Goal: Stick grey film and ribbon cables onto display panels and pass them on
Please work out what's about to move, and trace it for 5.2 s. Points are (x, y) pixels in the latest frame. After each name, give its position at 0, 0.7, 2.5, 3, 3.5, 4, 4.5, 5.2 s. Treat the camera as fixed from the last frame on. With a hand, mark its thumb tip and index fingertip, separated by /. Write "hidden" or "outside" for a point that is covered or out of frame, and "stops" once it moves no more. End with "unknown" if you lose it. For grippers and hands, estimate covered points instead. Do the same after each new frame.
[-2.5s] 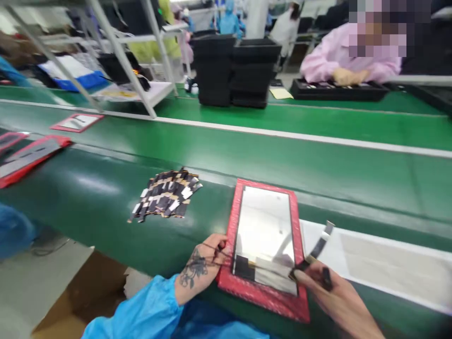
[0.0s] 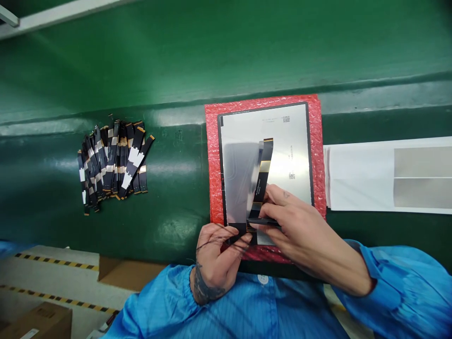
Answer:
display panel on red bubble wrap: (266, 172) (265, 171) (265, 183) (155, 33) hidden hidden hidden hidden
black ribbon cable: (261, 182) (264, 180) (229, 177) (144, 21) hidden hidden hidden hidden
black tweezers: (263, 221) (261, 223) hidden hidden hidden outside outside outside
left hand: (242, 238)/(247, 237) (242, 240)/(251, 236) (186, 208)/(181, 183) outside (240, 110)/(242, 102) (355, 214)/(385, 188) (391, 203)/outside (443, 179)/outside

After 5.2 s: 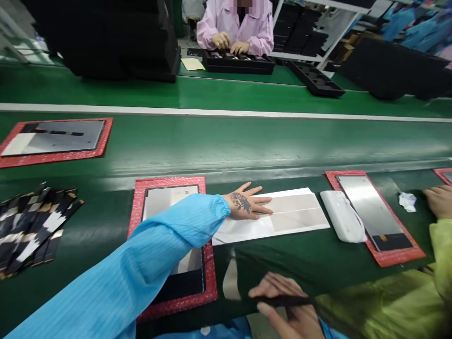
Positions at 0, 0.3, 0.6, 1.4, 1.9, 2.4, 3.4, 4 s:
grey film piece: (232, 279) (224, 271) (188, 276) (174, 282) (175, 281) (177, 287) (181, 281) (182, 281)
black tweezers: (281, 300) (277, 273) (246, 275) (233, 289) (236, 280) (233, 276) (234, 281) (233, 282)
left hand: (261, 216)/(273, 212) (259, 212)/(265, 203) (164, 264)/(162, 285) (158, 282)/(154, 276) (153, 289)/(145, 290) (154, 288)/(149, 295) (158, 288)/(156, 275) (158, 288)/(157, 276)
right hand: (261, 286)/(269, 283) (255, 276)/(262, 272) (225, 275)/(236, 268) (216, 288)/(226, 279) (216, 281)/(228, 272) (217, 276)/(228, 272) (215, 281)/(221, 276) (215, 281)/(217, 276)

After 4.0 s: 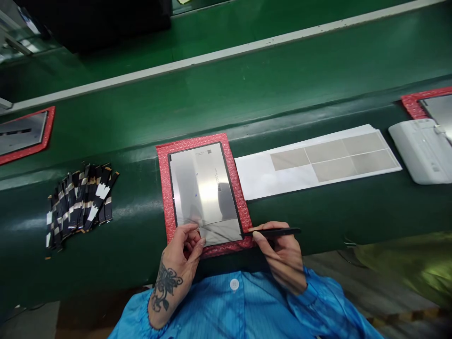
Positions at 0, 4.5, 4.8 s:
black ribbon cable: hidden (146, 204) (190, 194)
grey film piece: (220, 232) (192, 238) (201, 236)
black tweezers: (273, 232) (210, 225) (199, 216)
left hand: (199, 237)/(197, 228) (147, 216)/(151, 221) (184, 208)/(188, 214)
right hand: (254, 232)/(254, 228) (185, 235)/(194, 233) (175, 233)/(192, 233)

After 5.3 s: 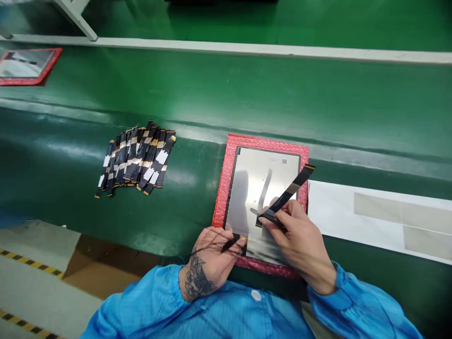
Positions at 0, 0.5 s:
black ribbon cable: (286, 195) (266, 204)
black tweezers: (272, 220) (257, 233)
right hand: (265, 217)/(261, 223) (251, 232)/(246, 240)

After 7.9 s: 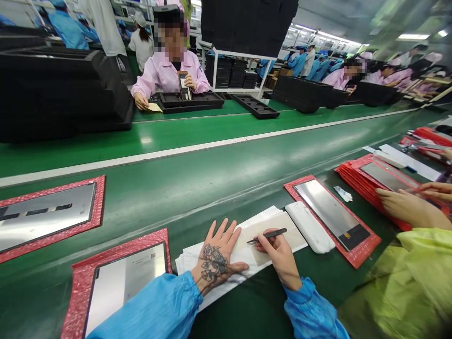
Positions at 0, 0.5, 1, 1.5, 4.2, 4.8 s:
grey film piece: hidden (233, 243) outside outside outside outside
black tweezers: (268, 235) (269, 236) (276, 318) outside outside outside
right hand: (258, 234)/(263, 235) (259, 233)/(264, 233) (255, 334)/(259, 321) outside outside outside

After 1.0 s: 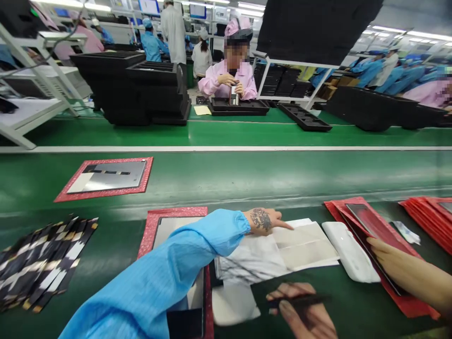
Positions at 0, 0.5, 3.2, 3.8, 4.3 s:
grey film piece: (234, 303) (193, 320) (183, 320) stops
black tweezers: (300, 300) (256, 315) (234, 332) stops
left hand: (272, 229)/(289, 235) (166, 309)/(168, 325) (160, 325)/outside (160, 324)/outside (151, 338)/(155, 336)
right hand: (277, 305)/(283, 298) (235, 315)/(248, 305) (216, 327)/(221, 320) (217, 328)/(218, 321) (216, 330)/(218, 323)

